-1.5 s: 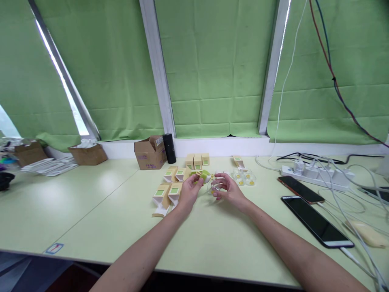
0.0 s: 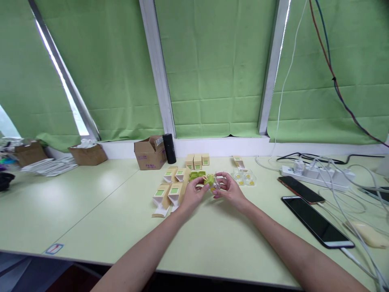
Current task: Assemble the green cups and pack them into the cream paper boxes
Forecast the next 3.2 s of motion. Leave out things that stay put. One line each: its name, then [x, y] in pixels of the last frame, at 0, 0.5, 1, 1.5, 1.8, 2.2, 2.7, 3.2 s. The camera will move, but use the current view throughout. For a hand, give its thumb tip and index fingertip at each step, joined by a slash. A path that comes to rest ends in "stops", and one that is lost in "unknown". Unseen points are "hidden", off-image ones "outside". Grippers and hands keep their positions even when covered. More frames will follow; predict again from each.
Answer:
right hand: [213, 192]/[216, 177] [212, 193]/[216, 177] [213, 193]/[215, 177] [213, 191]/[215, 177] [213, 189]/[216, 176] [214, 186]/[215, 176] [219, 181]/[216, 176] [223, 178]/[219, 174]

